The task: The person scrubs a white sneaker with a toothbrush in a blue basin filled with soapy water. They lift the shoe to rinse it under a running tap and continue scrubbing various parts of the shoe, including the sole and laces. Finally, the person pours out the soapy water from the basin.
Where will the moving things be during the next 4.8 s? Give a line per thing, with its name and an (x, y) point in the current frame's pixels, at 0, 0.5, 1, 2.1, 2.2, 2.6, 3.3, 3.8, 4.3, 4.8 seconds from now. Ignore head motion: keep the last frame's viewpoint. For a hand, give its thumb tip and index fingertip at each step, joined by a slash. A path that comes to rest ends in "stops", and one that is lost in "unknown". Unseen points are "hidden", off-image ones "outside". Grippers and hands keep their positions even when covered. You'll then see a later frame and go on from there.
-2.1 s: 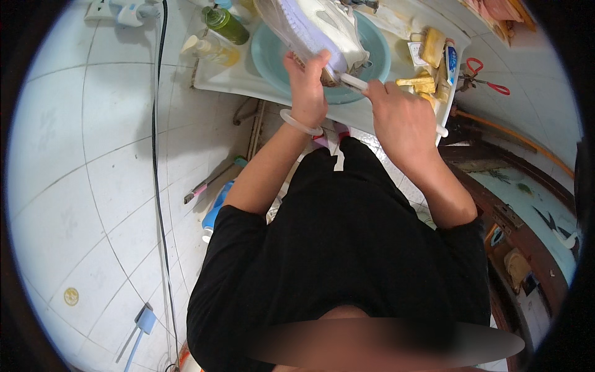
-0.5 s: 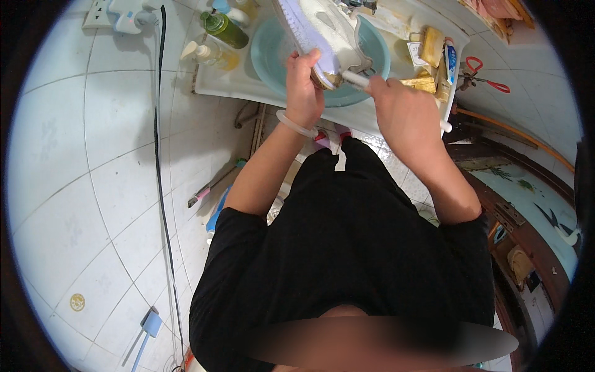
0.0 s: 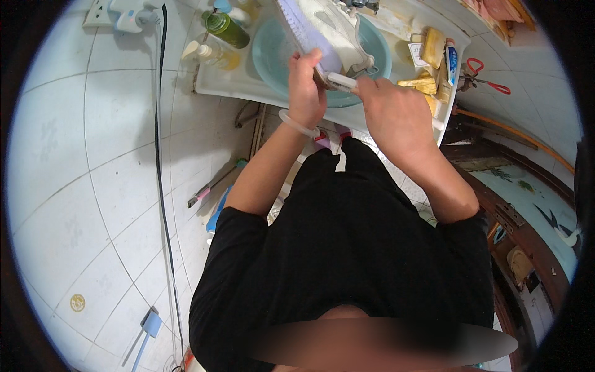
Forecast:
white sneaker with lavender sole: (324, 33) (312, 29) (312, 28) (326, 32) (327, 33) (316, 31) (309, 31) (314, 33) (319, 38) (318, 36)
left hand: (308, 52)/(317, 45) (306, 51)/(307, 42) (295, 45)/(314, 34) (305, 49)/(325, 41) (307, 50)/(326, 42) (300, 45)/(317, 35) (307, 53)/(296, 41) (309, 54)/(306, 44) (301, 54)/(313, 46) (298, 54)/(314, 43)
right hand: (371, 97)/(372, 94) (363, 94)/(374, 96) (371, 89)/(376, 89) (376, 96)/(377, 93) (377, 97)/(378, 94) (379, 96)/(369, 73) (377, 106)/(377, 98) (382, 103)/(383, 98) (381, 105)/(382, 98) (379, 100)/(381, 94)

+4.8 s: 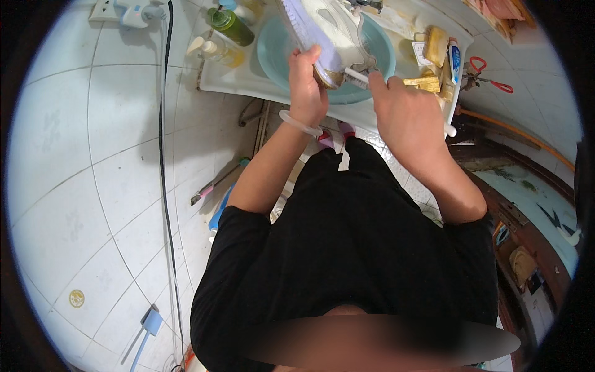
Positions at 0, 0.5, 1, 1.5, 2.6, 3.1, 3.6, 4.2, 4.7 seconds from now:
white scrubbing brush: (392, 96) (386, 88) (376, 92) (372, 92) (376, 99) (366, 104) (380, 112) (385, 105) (379, 110)
left hand: (305, 49)/(320, 40) (297, 46)/(316, 38) (306, 47)/(312, 42) (295, 38)/(319, 26) (296, 40)/(319, 27) (305, 42)/(321, 33) (305, 40)/(315, 31) (302, 43)/(314, 32) (298, 37)/(319, 25)
right hand: (385, 95)/(387, 89) (376, 91)/(377, 85) (371, 95)/(370, 87) (362, 86)/(366, 98) (363, 70)/(366, 94) (353, 79)/(358, 104) (363, 83)/(369, 108) (369, 78)/(374, 101) (364, 84)/(372, 108)

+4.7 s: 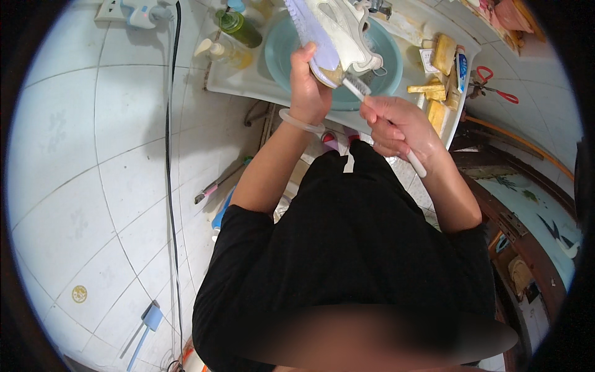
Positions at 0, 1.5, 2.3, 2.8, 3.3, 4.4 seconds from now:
white scrubbing brush: (385, 122) (379, 125) (384, 118) (385, 112) (374, 116) (384, 81)
left hand: (307, 45)/(328, 32) (312, 50)/(332, 42) (304, 48)/(320, 38) (310, 48)/(329, 40) (316, 51)/(323, 42) (335, 81)/(320, 54)
right hand: (371, 95)/(378, 119) (364, 94)/(370, 120) (370, 88)/(374, 113) (372, 86)/(377, 109) (359, 91)/(364, 114) (368, 45)/(371, 64)

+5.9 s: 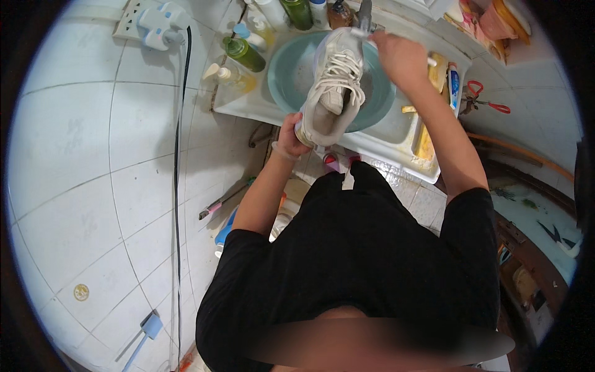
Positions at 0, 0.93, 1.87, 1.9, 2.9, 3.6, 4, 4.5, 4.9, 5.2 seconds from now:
white sneaker with lavender sole: (333, 86) (301, 78) (308, 73) (309, 73) (310, 63) (315, 67) (317, 60) (310, 54) (314, 54) (313, 50)
white scrubbing brush: (390, 45) (359, 73) (341, 102) (345, 98) (365, 107) (371, 101) (359, 112) (368, 112) (373, 109) (365, 116)
left hand: (297, 110)/(324, 104) (288, 102)/(321, 90) (290, 86)/(318, 75) (294, 85)/(321, 75) (303, 74)/(330, 71) (311, 81)/(333, 79) (315, 80)/(330, 77) (310, 75)/(315, 66) (314, 77)/(310, 66) (318, 75)/(307, 62)
right hand: (369, 47)/(375, 47) (346, 71)/(351, 69) (335, 99)/(340, 100) (336, 96)/(341, 98) (354, 105)/(362, 106) (360, 89)/(367, 92) (352, 114)/(361, 114) (359, 115)/(366, 115) (364, 107)/(372, 108) (358, 115)/(365, 115)

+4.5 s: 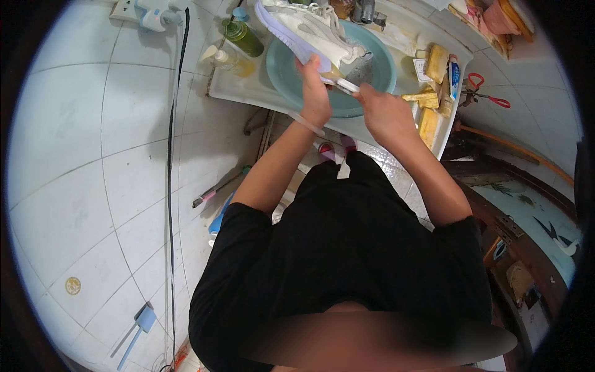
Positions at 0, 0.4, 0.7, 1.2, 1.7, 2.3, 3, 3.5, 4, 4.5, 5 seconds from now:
white sneaker with lavender sole: (311, 37) (315, 37) (315, 34) (341, 44) (353, 65) (316, 69) (310, 68) (316, 71) (310, 64) (309, 61) (315, 55)
white scrubbing brush: (370, 97) (375, 93) (366, 100) (383, 63) (385, 22) (367, 55) (351, 85) (362, 57) (357, 88) (357, 93) (366, 74)
left hand: (311, 57)/(315, 49) (315, 60)/(311, 50) (319, 58)/(307, 46) (350, 83)/(322, 58) (338, 100)/(327, 75) (303, 95)/(336, 90) (304, 94)/(332, 88) (297, 92)/(335, 86) (302, 83)/(333, 75) (297, 79)/(328, 70) (298, 68)/(334, 64)
right hand: (361, 99)/(368, 100) (366, 91)/(374, 93) (360, 99)/(367, 100) (365, 55)/(373, 56) (369, 18)/(375, 18) (356, 48)/(356, 58) (341, 75)/(348, 76) (344, 60)/(353, 65) (347, 81)/(351, 84) (346, 86)/(354, 87) (353, 71)/(361, 77)

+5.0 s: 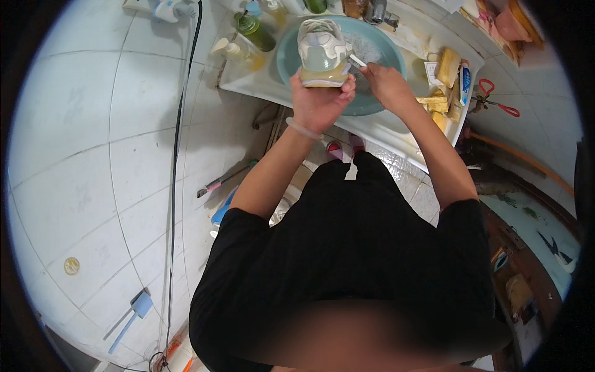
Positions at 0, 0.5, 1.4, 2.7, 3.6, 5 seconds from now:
white sneaker with lavender sole: (324, 52) (338, 47) (326, 38) (299, 97) (259, 232) hidden
white scrubbing brush: (374, 73) (380, 97) (401, 98) (358, 120) (289, 251) (405, 70)
left hand: (306, 65)/(342, 62) (319, 54)/(353, 55) (334, 63)/(344, 55) (333, 137)/(310, 113) (272, 239)/(265, 233) (296, 92)/(290, 87)
right hand: (361, 70)/(369, 77) (367, 90)/(374, 93) (392, 93)/(401, 96) (326, 112)/(322, 102) (288, 251)/(284, 251) (391, 73)/(397, 74)

